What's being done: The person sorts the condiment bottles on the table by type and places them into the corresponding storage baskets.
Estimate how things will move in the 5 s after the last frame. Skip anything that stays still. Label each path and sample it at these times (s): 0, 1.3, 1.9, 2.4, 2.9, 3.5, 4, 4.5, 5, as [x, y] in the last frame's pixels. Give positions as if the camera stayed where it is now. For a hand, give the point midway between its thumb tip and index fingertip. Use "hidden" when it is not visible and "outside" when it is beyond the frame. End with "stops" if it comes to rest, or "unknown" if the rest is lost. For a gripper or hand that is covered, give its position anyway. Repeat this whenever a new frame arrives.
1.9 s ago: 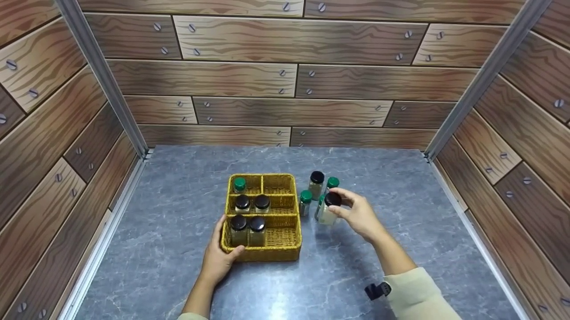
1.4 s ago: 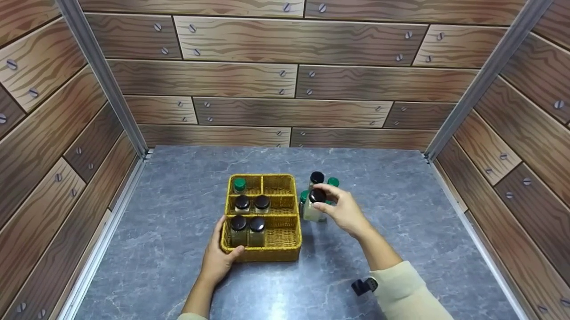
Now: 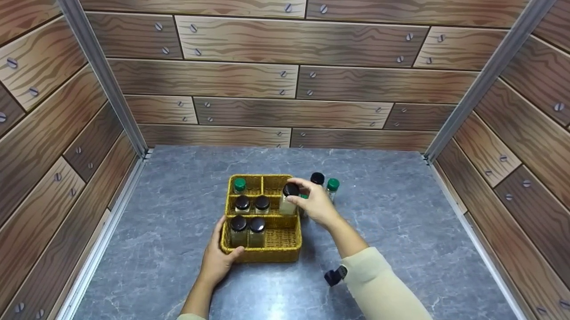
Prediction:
right hand: [295, 193] [287, 205] [286, 207] [286, 207] [285, 206] [291, 204] [303, 200] [327, 197] [333, 199]

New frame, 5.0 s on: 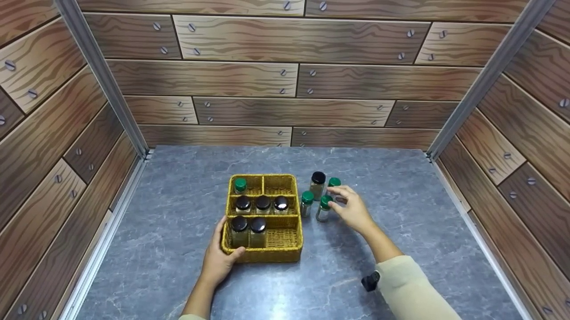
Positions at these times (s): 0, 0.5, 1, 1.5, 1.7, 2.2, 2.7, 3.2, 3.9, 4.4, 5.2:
small green-capped spice bottle: [324, 209] [324, 209] [324, 209] [323, 209] [323, 209] [326, 209] [327, 203] [324, 198] [321, 186] [318, 181] [302, 181]
right hand: [335, 199] [332, 199] [331, 202] [330, 203] [331, 203] [334, 202] [335, 196] [330, 190] [327, 179] [324, 175] [308, 175]

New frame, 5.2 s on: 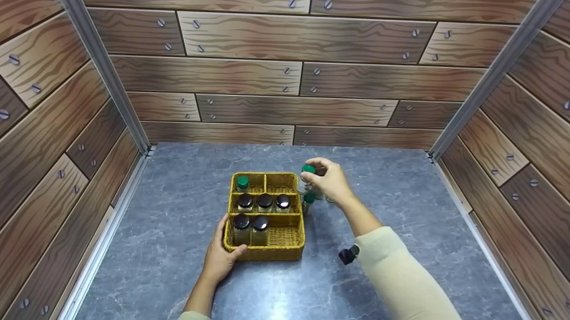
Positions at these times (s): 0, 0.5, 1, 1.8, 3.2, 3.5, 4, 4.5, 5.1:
small green-capped spice bottle: [305, 180] [288, 176] [268, 175] [257, 179] [258, 185] [254, 186] stops
right hand: [311, 174] [294, 171] [276, 170] [262, 176] [262, 186] [263, 185] [268, 184] [280, 182] [303, 188]

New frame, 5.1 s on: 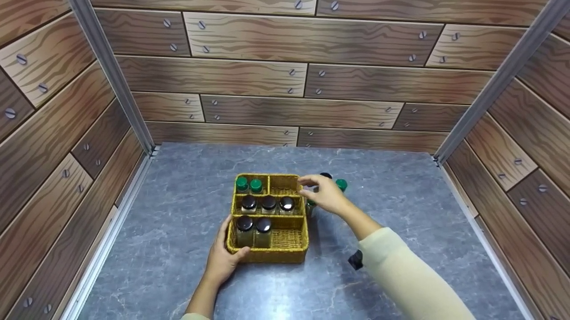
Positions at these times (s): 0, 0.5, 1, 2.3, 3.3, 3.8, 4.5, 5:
small green-capped spice bottle: [311, 207] [311, 207] [312, 204] [316, 209] [315, 193] [304, 183] [292, 179] [285, 183]
right hand: [306, 190] [317, 195] [317, 200] [324, 202] [322, 187] [310, 176] [296, 173] [291, 179]

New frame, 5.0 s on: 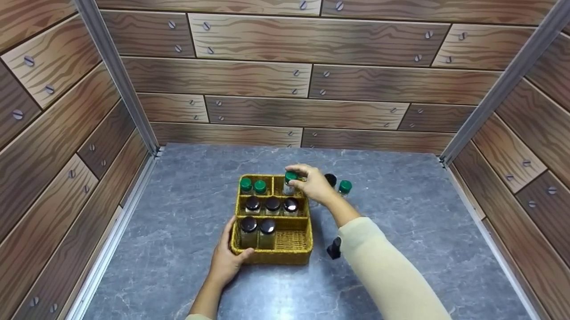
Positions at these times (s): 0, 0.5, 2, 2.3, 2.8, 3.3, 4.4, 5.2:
right hand: [295, 180] [293, 186] [290, 188] [293, 185] [313, 183] [340, 181] [350, 187] [350, 188]

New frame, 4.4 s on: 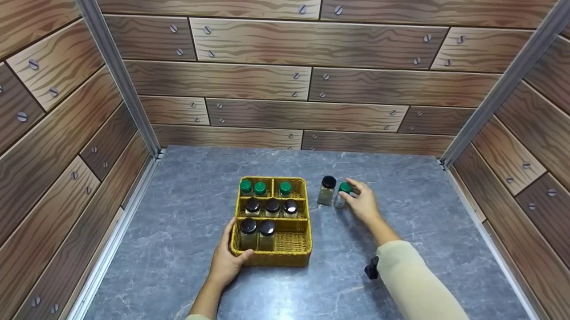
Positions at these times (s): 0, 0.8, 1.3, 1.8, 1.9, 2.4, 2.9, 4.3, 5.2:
small green-capped spice bottle: [342, 196] [342, 196] [343, 198] [343, 203] [342, 204] [341, 203] [337, 198] [316, 185] [302, 184]
right hand: [350, 189] [350, 190] [351, 192] [351, 197] [351, 198] [349, 196] [344, 192] [324, 180] [310, 180]

